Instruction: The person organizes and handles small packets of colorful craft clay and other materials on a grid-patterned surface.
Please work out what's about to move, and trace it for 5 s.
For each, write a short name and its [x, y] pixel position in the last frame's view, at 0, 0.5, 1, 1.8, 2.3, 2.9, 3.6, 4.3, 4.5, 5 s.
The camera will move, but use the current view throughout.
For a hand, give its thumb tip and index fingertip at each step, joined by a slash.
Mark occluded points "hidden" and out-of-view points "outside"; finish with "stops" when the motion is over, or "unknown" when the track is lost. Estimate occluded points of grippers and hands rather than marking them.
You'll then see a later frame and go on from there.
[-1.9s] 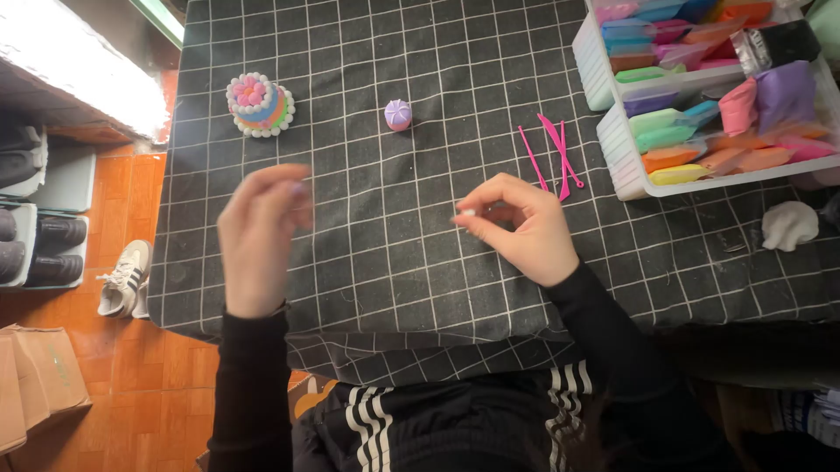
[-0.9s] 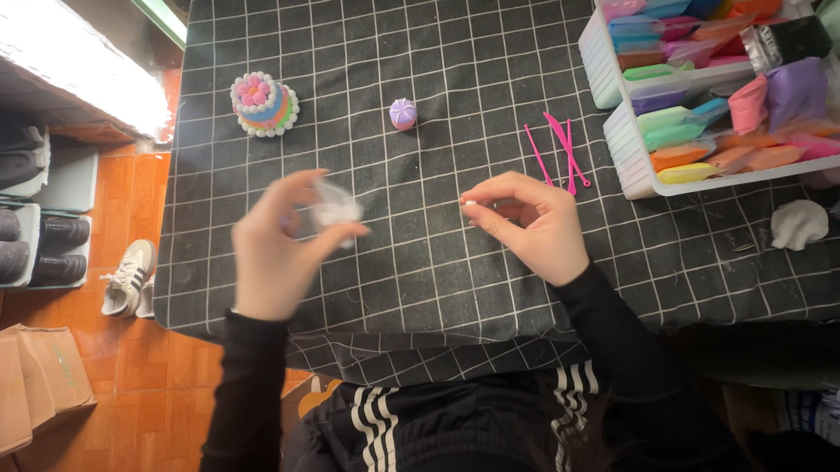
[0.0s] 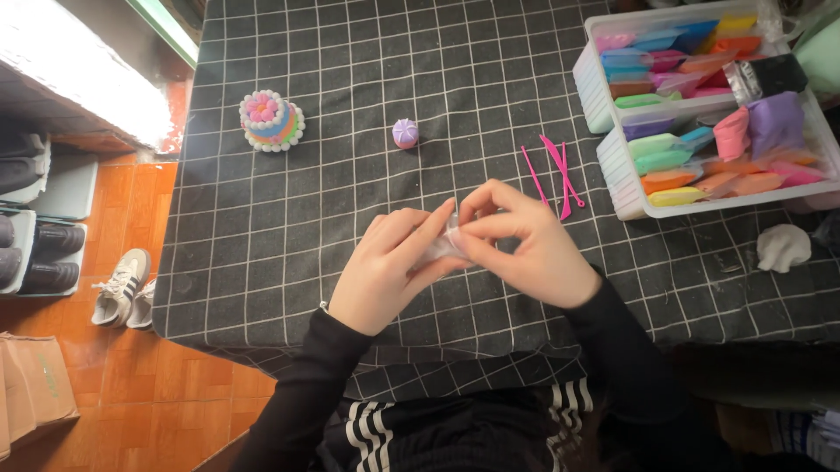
clear bag of white clay: [442, 241] [422, 232] [419, 237] [415, 239] [416, 209] [420, 224] [300, 233] [317, 232] stops
small lavender clay ball: hidden hidden hidden hidden hidden hidden hidden [347, 220] [359, 229] [393, 239]
left hand: [461, 259]/[452, 205] [442, 245]/[428, 189] [438, 256]/[426, 230] [434, 261]/[416, 239] [439, 229]/[419, 207] [443, 241]/[426, 224] [298, 231]/[275, 227] [371, 217]/[365, 203] [368, 224]/[378, 223] [387, 238]/[408, 233]
right hand: [456, 241]/[450, 246] [444, 240]/[453, 200] [448, 235]/[452, 229] [441, 241]/[448, 236] [439, 194]/[444, 203] [429, 198]/[431, 201] [775, 196]/[764, 199] [781, 166]/[781, 167] [800, 166]/[796, 170] [773, 154]/[794, 147]

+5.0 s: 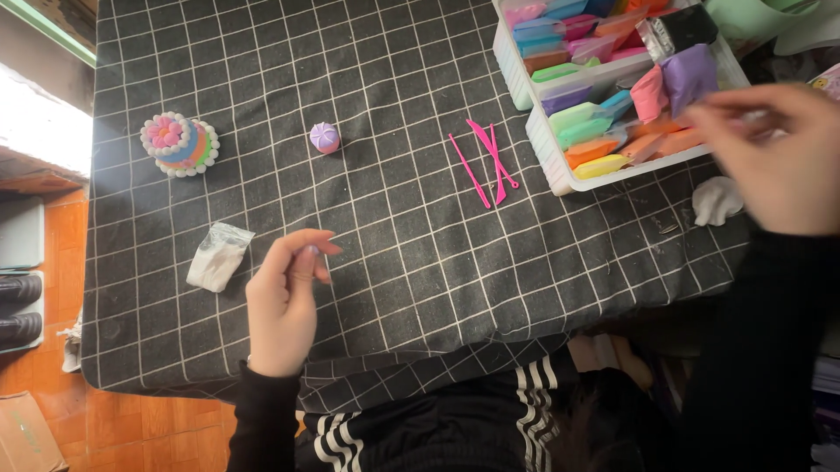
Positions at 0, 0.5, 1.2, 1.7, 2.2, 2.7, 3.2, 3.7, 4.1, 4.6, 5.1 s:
coral pink clay packet: [648, 94] [692, 66] [667, 105] [652, 111] stops
hot pink clay packet: hidden hidden hidden [719, 123] [712, 127] [756, 105] [715, 121] [709, 125] stops
left hand: [305, 250]/[328, 241] [332, 244]/[354, 248] [321, 242]/[335, 233] [329, 248]/[342, 240] stops
right hand: [689, 108]/[707, 99] [704, 69]/[707, 57] [699, 84]/[705, 67] [685, 141]/[725, 119] [721, 130]/[727, 102] [805, 106]/[798, 84] [773, 112]/[755, 112] [687, 37]/[670, 27] [647, 45]/[632, 46] [636, 51]/[623, 52] [633, 28]/[611, 32]

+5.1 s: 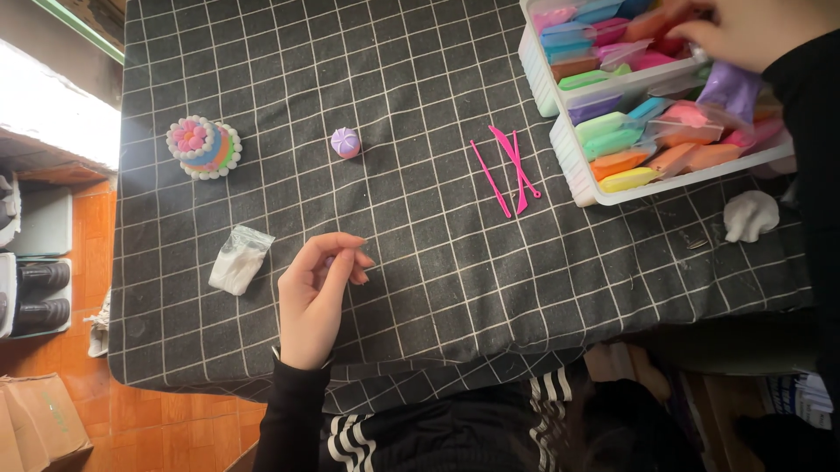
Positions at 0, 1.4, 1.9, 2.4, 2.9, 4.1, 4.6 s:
magenta clay packet: hidden hidden [401, 183] [413, 197] [397, 211] [417, 200] [682, 36]
small lavender clay ball: hidden hidden [355, 211] [346, 217] [360, 219] hidden [389, 207]
left hand: [348, 252]/[363, 245] [346, 245]/[358, 236] [399, 188]/[394, 199] [389, 197]/[373, 202] [400, 198]/[390, 218] [372, 201]/[392, 208] [401, 210]/[405, 206]

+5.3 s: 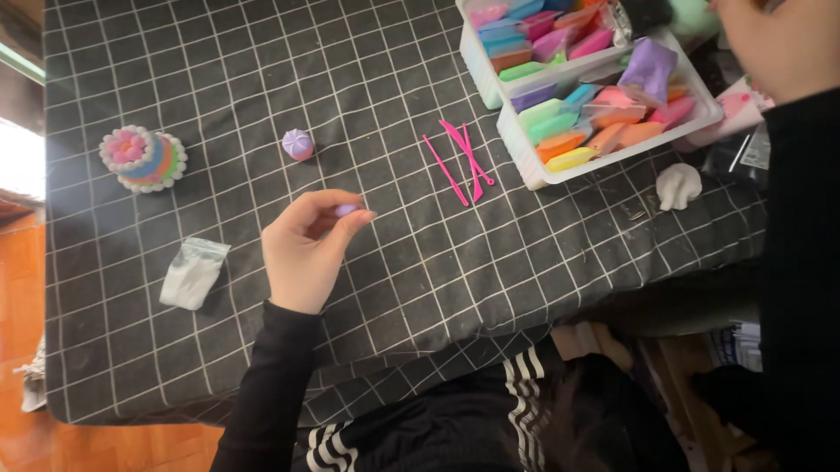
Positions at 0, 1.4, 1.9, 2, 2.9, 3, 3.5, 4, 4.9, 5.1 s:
small clear bag of pink clay: hidden [320, 219] [308, 207] [313, 202] [314, 238] [316, 238] [305, 243] [210, 239] [164, 255] [164, 255]
small lavender clay ball: [345, 210] [316, 252] hidden hidden hidden hidden hidden hidden hidden hidden
tiny pink clay piece: hidden hidden hidden hidden hidden hidden [380, 191] [367, 181] [347, 188] [345, 189]
left hand: [370, 209]/[357, 199] [347, 224]/[352, 253] [349, 227]/[338, 250] [357, 229]/[327, 223] [358, 240]/[347, 209] [358, 241]/[348, 211] [339, 250]/[328, 220] [255, 241]/[198, 202] [344, 197]/[341, 180] [341, 196]/[339, 183]

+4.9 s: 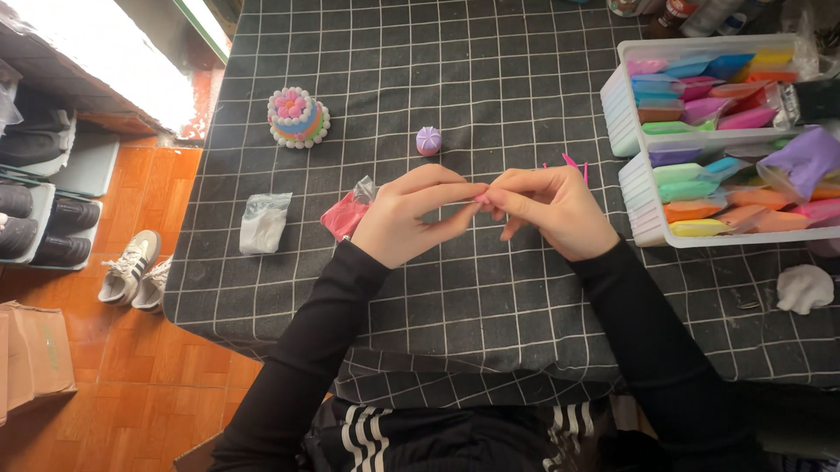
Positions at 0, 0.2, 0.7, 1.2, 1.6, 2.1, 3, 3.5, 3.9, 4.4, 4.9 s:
tiny pink clay piece: [483, 198] [481, 199] [481, 204] [462, 184] [445, 166] [401, 131] hidden hidden hidden hidden hidden
left hand: [479, 206]/[486, 190] [476, 204]/[484, 192] [476, 203]/[481, 199] [473, 200]/[476, 196] [447, 169]/[452, 163] [406, 132]/[408, 117] [384, 132]/[389, 114] [381, 128]/[387, 124] [379, 128]/[385, 124] [363, 126]/[370, 120] [358, 130]/[367, 127]
right hand: [489, 197]/[480, 204] [487, 197]/[479, 204] [483, 207]/[476, 204] [494, 194]/[489, 195] [498, 186]/[499, 188] [482, 208]/[488, 194] [493, 189]/[494, 179] [507, 173]/[495, 164] [500, 180]/[507, 178] [474, 136]/[469, 142] [423, 123]/[430, 114]

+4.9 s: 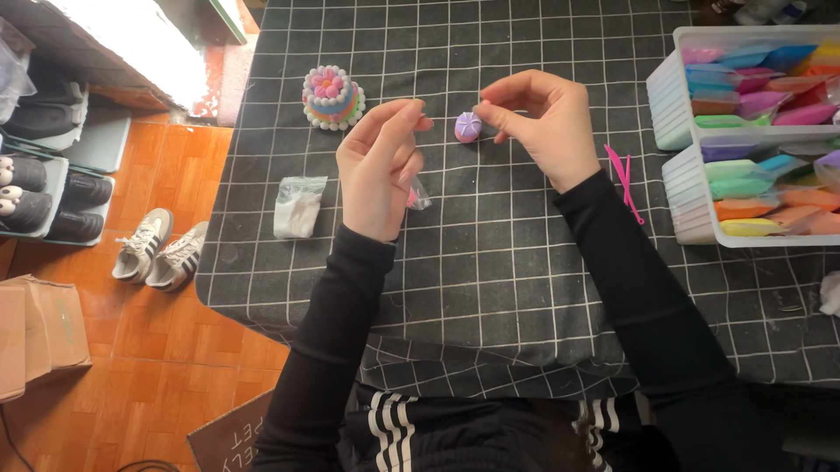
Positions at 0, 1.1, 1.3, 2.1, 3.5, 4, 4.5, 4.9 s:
small lavender clay ball: hidden hidden hidden hidden [447, 182] [447, 182] [431, 170] [436, 171]
tiny pink clay piece: hidden hidden hidden hidden hidden [504, 180] [485, 161] [491, 157]
left hand: [412, 113]/[420, 110] [411, 110]/[421, 106] [408, 110]/[418, 105] [407, 111]/[417, 107] [502, 184]/[499, 182] [500, 183]/[498, 179] [492, 166]/[486, 151] [494, 163]/[494, 153]
right hand: [474, 108]/[481, 99] [472, 109]/[473, 106] [468, 115]/[466, 111] [478, 112]/[465, 107] [508, 180]/[503, 178] [513, 176]/[511, 171] [512, 166]/[522, 158] [519, 155]/[519, 152]

